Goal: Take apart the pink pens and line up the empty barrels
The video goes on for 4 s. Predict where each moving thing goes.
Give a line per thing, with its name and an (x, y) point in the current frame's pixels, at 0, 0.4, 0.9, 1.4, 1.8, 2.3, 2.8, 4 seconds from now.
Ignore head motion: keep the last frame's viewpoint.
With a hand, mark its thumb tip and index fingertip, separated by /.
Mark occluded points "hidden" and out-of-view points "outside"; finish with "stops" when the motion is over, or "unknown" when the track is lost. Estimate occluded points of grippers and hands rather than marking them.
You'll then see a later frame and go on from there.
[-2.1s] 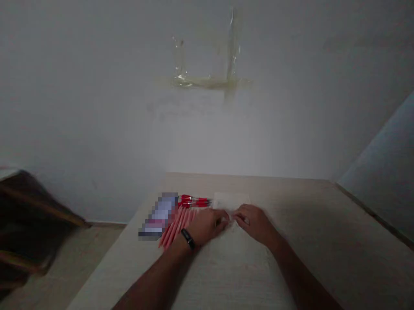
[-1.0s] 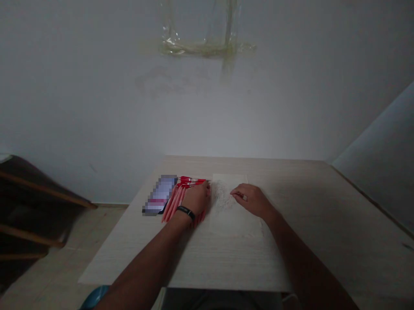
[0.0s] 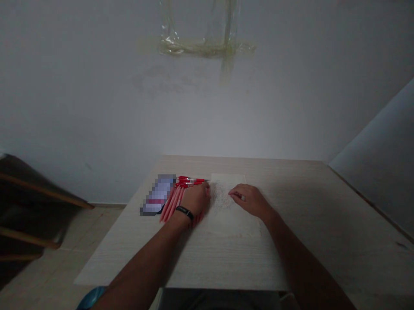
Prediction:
pink pen barrel: hidden (206, 211) (207, 210) (210, 208) (212, 206) (213, 206) (211, 207) (221, 197)
left hand: (207, 195)/(208, 189) (208, 197)/(210, 188) (207, 196)/(209, 186) (210, 195)/(211, 186) (212, 195)/(213, 186) (213, 194)/(214, 184) (211, 196)/(213, 186) (216, 192)/(212, 185)

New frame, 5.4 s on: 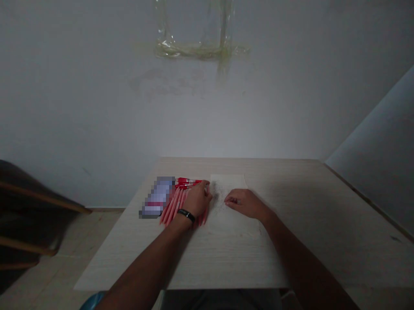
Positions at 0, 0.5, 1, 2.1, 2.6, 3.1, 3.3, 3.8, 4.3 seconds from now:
pink pen barrel: (206, 214) (207, 212) (212, 207) (222, 196) stops
left hand: (208, 195)/(210, 184) (210, 195)/(211, 184) (215, 192)/(212, 183) (223, 200)/(223, 197) stops
right hand: (228, 204)/(227, 204) (228, 204)/(227, 204) (227, 203)/(227, 204) (228, 198)/(232, 202) (230, 196)/(231, 201) (230, 196)/(234, 201) (229, 196)/(233, 200) stops

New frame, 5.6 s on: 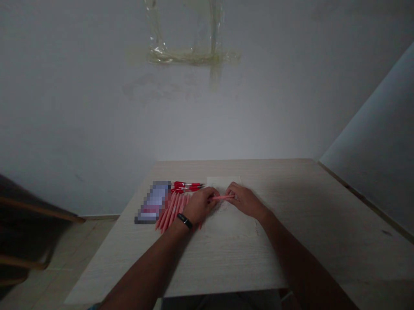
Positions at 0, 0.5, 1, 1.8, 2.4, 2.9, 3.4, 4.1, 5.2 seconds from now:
pink pen barrel: (219, 198) (219, 198) (219, 199) (220, 200) (219, 199) (219, 199) (218, 199) (217, 199) (216, 210)
right hand: (226, 199)/(227, 198) (227, 196)/(228, 201) (224, 200)/(226, 199) (225, 202)/(225, 199) (224, 201)/(225, 201) (228, 202)/(228, 200) (225, 202)/(225, 200) (229, 202)/(225, 200) (236, 196)/(233, 195)

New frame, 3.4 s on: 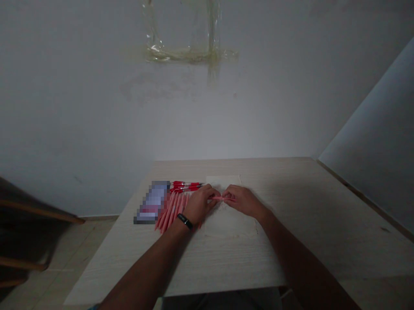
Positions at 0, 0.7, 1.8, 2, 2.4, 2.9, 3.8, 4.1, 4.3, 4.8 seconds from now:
pink pen barrel: (217, 198) (216, 198) (216, 209) (216, 209) (217, 213) stops
left hand: (218, 200)/(220, 199) (216, 200)/(219, 198) (217, 200)/(218, 197) (218, 202)/(218, 199) (221, 198)/(221, 191) (223, 201)/(224, 202) (218, 201)/(220, 201) stops
right hand: (225, 201)/(224, 199) (228, 201)/(224, 199) (236, 195)/(232, 194) (235, 195)/(232, 194) (234, 197)/(230, 197) (230, 197)/(229, 197) (239, 190)/(239, 189) (238, 192)/(238, 191) (234, 197)/(234, 195) (236, 197)/(235, 195)

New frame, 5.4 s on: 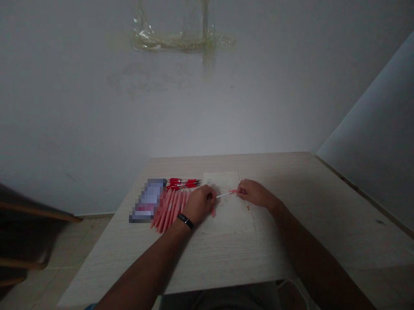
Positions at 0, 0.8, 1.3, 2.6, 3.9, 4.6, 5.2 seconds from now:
pink pen barrel: (213, 211) (214, 212) (214, 210) (215, 194) (217, 193) stops
white pen refill: (223, 195) (225, 201) stops
left hand: (213, 198)/(216, 199) (217, 202)/(220, 204) (216, 202)/(214, 189) (218, 196)/(219, 190) (218, 196)/(219, 191) (219, 199)/(224, 190) (221, 196)/(223, 190)
right hand: (239, 195)/(241, 196) (231, 201)/(230, 201) (238, 201)/(238, 200) (222, 197)/(225, 197) (230, 196)/(231, 195) (222, 201)/(223, 198) (225, 194)/(226, 190)

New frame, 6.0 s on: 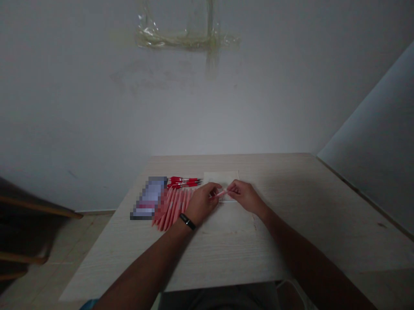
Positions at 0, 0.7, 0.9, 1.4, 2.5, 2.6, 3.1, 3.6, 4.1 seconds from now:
left hand: (218, 198)/(222, 189) (221, 192)/(219, 187) (222, 192)/(220, 187) (221, 191)/(220, 187) (198, 176)/(198, 181) (198, 177)/(199, 177) (199, 185)/(204, 177) (213, 190)/(215, 185) (222, 195)/(224, 195)
right hand: (227, 193)/(229, 192) (231, 188)/(235, 190) (235, 184)/(238, 188) (235, 185)/(237, 189) (261, 168)/(263, 179) (261, 169)/(262, 177) (257, 176)/(252, 175) (244, 185)/(244, 188) (232, 197)/(232, 197)

